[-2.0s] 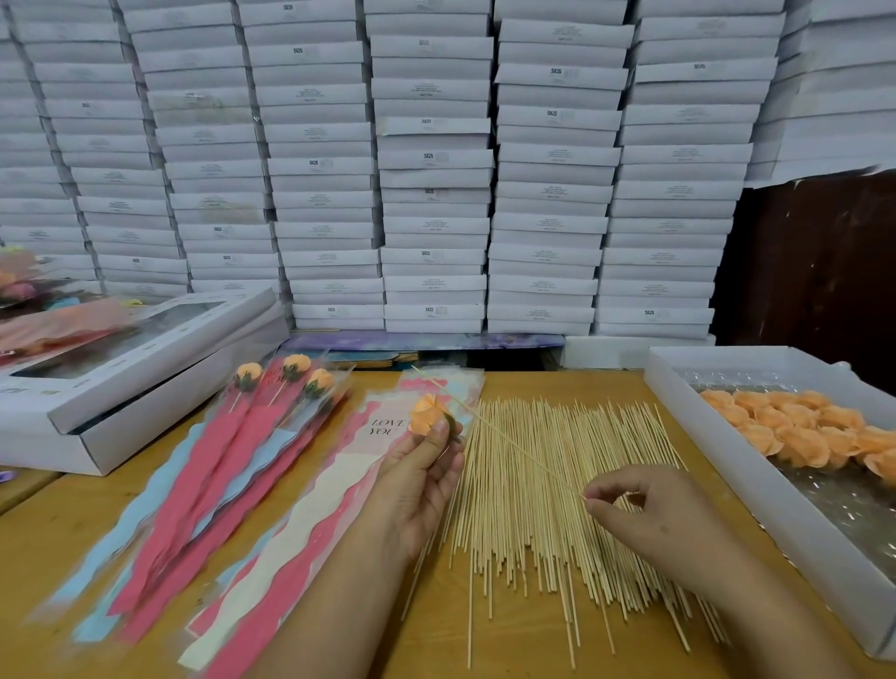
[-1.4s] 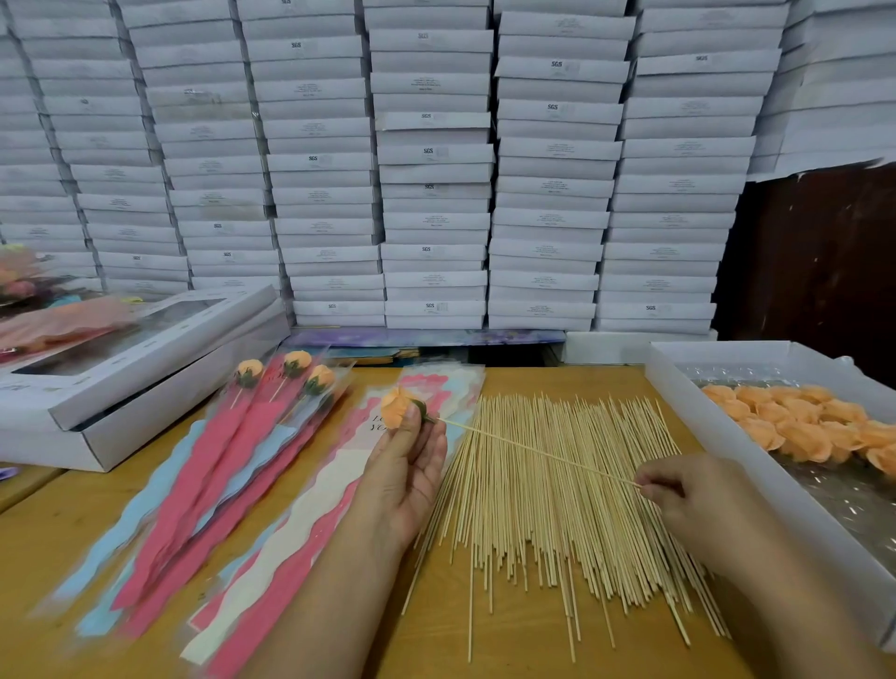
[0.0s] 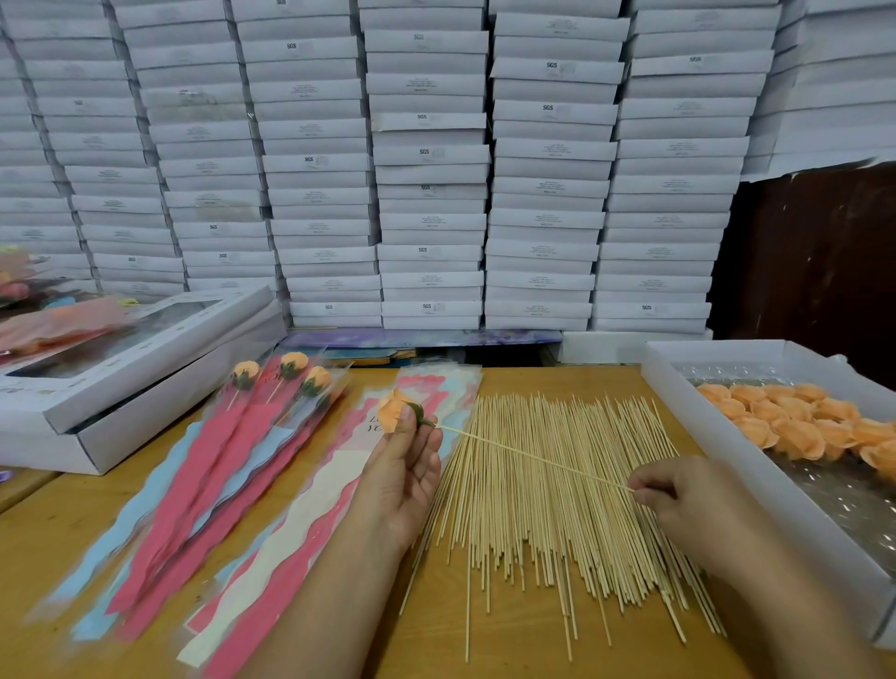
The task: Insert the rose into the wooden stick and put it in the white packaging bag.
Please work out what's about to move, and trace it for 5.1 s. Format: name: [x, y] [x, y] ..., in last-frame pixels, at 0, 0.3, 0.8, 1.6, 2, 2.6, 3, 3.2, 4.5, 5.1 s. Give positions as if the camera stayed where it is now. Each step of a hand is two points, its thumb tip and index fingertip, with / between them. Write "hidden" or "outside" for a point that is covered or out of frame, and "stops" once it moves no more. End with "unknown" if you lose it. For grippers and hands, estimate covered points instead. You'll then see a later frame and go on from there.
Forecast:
orange rose head: [398, 413] [397, 413] [398, 414] [392, 415] [392, 417] [394, 419] [396, 418] [399, 417] [479, 278] [473, 282]
thin wooden stick: [533, 456] [533, 457] [533, 458] [529, 459] [532, 459] [530, 464] [529, 467] [530, 471] [575, 390] [572, 392]
white wavy LOVE YOU packaging bag: [300, 519] [300, 519] [300, 519] [300, 519] [300, 519] [300, 519] [300, 519] [300, 519] [304, 522] [289, 537]
left hand: [419, 412]/[432, 419] [419, 411]/[432, 419] [420, 411]/[431, 418] [416, 413]/[425, 418] [418, 415]/[426, 423] [419, 419]/[429, 426] [419, 419]/[433, 426] [423, 417]/[433, 423] [341, 473]/[309, 484] [329, 476]/[309, 442]
right hand: [638, 490]/[622, 484] [636, 490]/[621, 482] [636, 492]/[620, 489] [600, 489]/[604, 499] [590, 486]/[597, 494] [592, 489]/[594, 508] [591, 491]/[594, 508] [595, 495]/[595, 522] [620, 446]/[606, 460] [616, 446]/[605, 460]

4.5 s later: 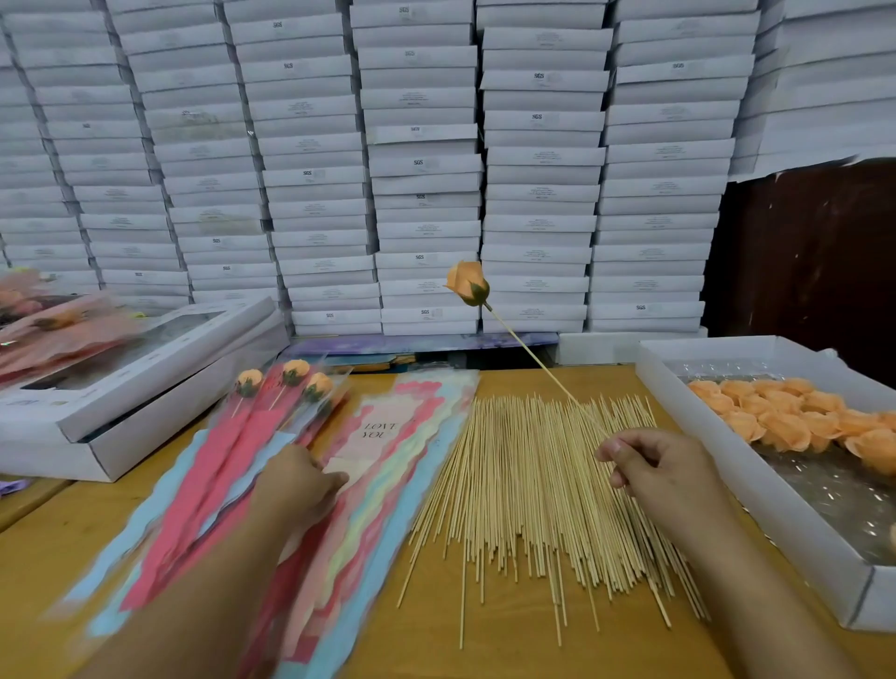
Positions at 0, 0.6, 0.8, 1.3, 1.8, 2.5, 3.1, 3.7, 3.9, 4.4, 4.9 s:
orange rose head: [468, 283] [462, 288] [498, 248] [483, 268] [423, 302] [447, 296] [490, 270] [716, 134] [656, 110] [612, 151] [600, 169]
thin wooden stick: [563, 388] [560, 390] [578, 382] [554, 427] [523, 445] [544, 437] [559, 432] [625, 349] [589, 330] [572, 355] [561, 368]
white wavy LOVE YOU packaging bag: [305, 521] [292, 535] [335, 534] [484, 594] [498, 612] [500, 633] [496, 649] [526, 657] [533, 660] [526, 660] [508, 659]
left hand: [342, 475]/[311, 486] [331, 478]/[311, 446] [354, 457]/[349, 454] [495, 531]/[519, 477] [496, 451]/[504, 464] [504, 454]/[518, 469] [522, 471]/[519, 467] [549, 506]/[521, 458] [541, 502]/[524, 462] [541, 498]/[524, 464] [524, 469]/[527, 474]
right hand: [607, 440]/[593, 454] [604, 441]/[592, 454] [607, 444]/[593, 447] [568, 479]/[545, 470] [548, 502]/[533, 499] [562, 487]/[546, 480] [565, 474]/[547, 469] [601, 374]/[593, 365] [567, 360]/[562, 354] [555, 382]/[548, 373] [545, 387]/[543, 379]

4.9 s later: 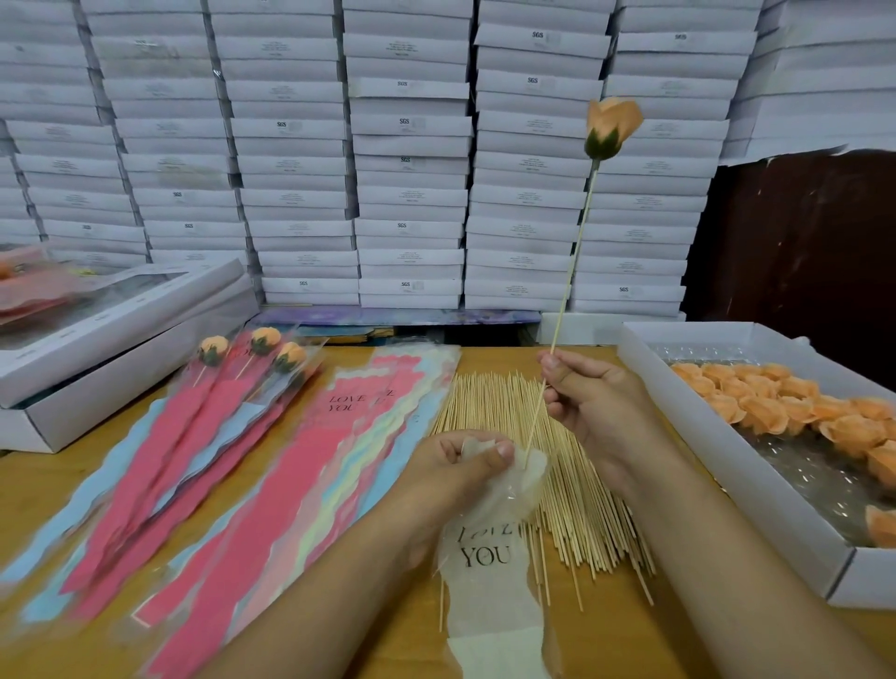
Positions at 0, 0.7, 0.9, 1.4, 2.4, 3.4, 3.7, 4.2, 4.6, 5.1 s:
orange rose head: [612, 126] [633, 224] [597, 244] [600, 282] [542, 394] [514, 484] [504, 483] [499, 477] [476, 530] [479, 491]
thin wooden stick: [554, 343] [535, 400] [536, 420] [526, 451] [466, 565] [452, 611] [427, 618] [472, 619] [406, 648] [468, 619]
white wavy LOVE YOU packaging bag: [497, 647] [498, 632] [494, 635] [468, 634] [457, 630] [452, 635] [441, 631] [479, 632] [424, 642] [481, 632]
left hand: [512, 447]/[514, 452] [524, 460]/[526, 471] [522, 460]/[527, 471] [527, 475]/[516, 489] [521, 470]/[513, 478] [520, 458]/[529, 466] [503, 449]/[516, 456] [491, 442]/[507, 456] [491, 444]/[509, 466] [468, 412]/[482, 415]
right hand: [537, 363]/[534, 354] [537, 361]/[569, 319] [539, 373]/[562, 319] [548, 367]/[538, 351] [603, 386]/[586, 386] [533, 446]/[507, 439] [519, 454]/[499, 438] [513, 480]/[515, 420] [503, 490]/[487, 449] [490, 504]/[486, 463]

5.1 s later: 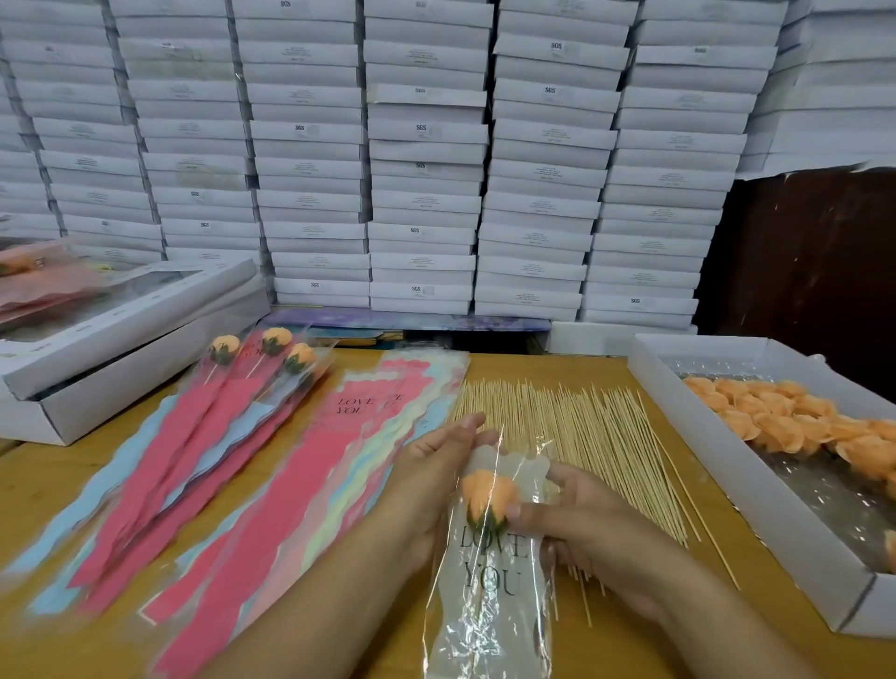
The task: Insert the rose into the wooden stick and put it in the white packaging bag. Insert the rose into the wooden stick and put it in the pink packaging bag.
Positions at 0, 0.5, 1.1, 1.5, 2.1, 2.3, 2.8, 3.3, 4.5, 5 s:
orange rose head: [489, 500] [523, 449] [529, 435] [546, 394] [560, 378] [548, 366] [447, 267] [233, 331] [230, 345] [230, 345]
thin wooden stick: [475, 630] [529, 565] [534, 550] [542, 522] [545, 497] [538, 487] [419, 380] [191, 406] hidden hidden
white wavy LOVE YOU packaging bag: [487, 644] [537, 621] [548, 613] [537, 577] [542, 561] [534, 546] [407, 446] [162, 466] [155, 472] [155, 472]
left hand: [480, 419]/[493, 423] [524, 474]/[524, 496] [512, 446]/[519, 476] [554, 513]/[560, 513] [547, 532]/[548, 515] [534, 514]/[529, 490] [418, 376]/[434, 371] [185, 411]/[174, 384] [561, 478]/[538, 440] [558, 468]/[533, 438]
right hand: [499, 514]/[496, 471] [530, 461]/[527, 461] [519, 501]/[511, 484] [534, 477]/[524, 469] [541, 471]/[537, 462] [546, 454]/[532, 460] [583, 434]/[550, 433] [577, 436]/[546, 432] [572, 443]/[549, 435] [667, 396]/[654, 376]

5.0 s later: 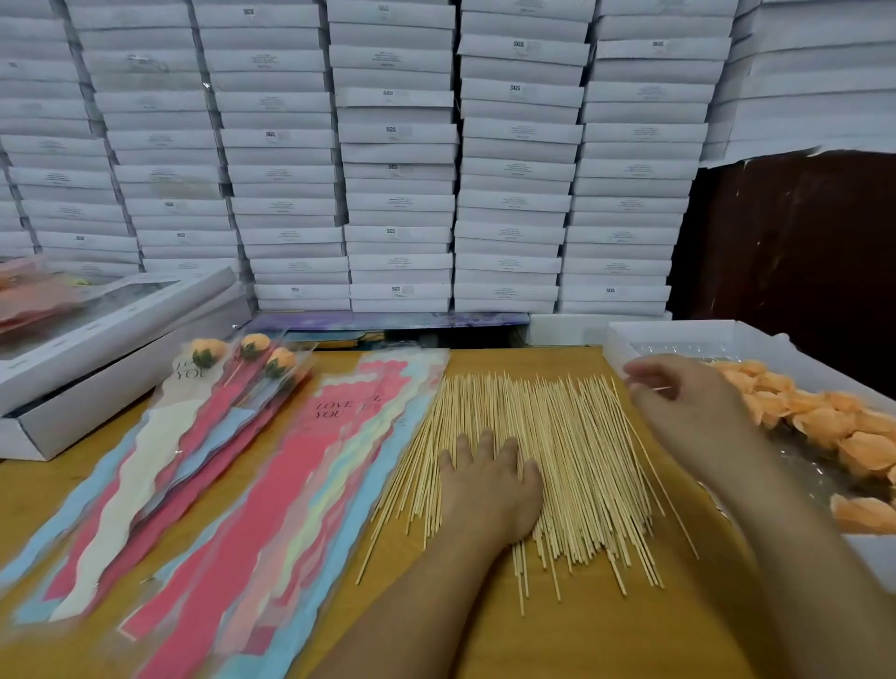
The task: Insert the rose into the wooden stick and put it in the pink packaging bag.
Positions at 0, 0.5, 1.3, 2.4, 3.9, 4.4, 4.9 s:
orange rose head: [864, 514] hidden hidden [480, 404] [455, 401] [457, 401] [411, 382]
thin wooden stick: hidden hidden hidden hidden [574, 412] [592, 411] [513, 401]

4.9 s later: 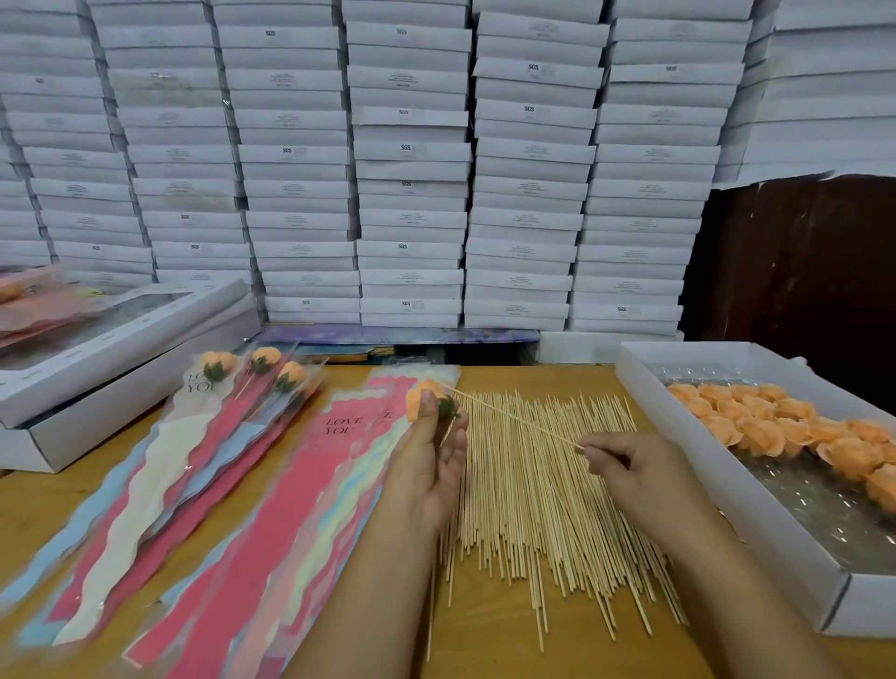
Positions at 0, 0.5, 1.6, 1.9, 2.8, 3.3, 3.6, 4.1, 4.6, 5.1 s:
orange rose head: [428, 403] [391, 401] [395, 403] [395, 403] [395, 405] [397, 407] [397, 408] [398, 408] [397, 410] [420, 327]
thin wooden stick: [529, 423] [526, 424] [534, 434] [533, 435] [536, 438] [535, 440] [533, 439] [534, 439] [533, 444] [537, 402]
left hand: [438, 393]/[456, 406] [398, 391]/[411, 395] [402, 391]/[413, 400] [402, 393]/[413, 399] [407, 396]/[416, 401] [410, 397]/[418, 405] [412, 398]/[419, 404] [412, 399]/[422, 405] [411, 398]/[421, 407] [454, 392]/[457, 397]
right hand: [584, 447]/[568, 439] [620, 447]/[600, 440] [629, 454]/[611, 441] [629, 454]/[610, 444] [597, 460]/[609, 459] [596, 460]/[604, 465] [598, 456]/[604, 465] [599, 455]/[599, 468] [606, 452]/[599, 480] [602, 439]/[588, 459]

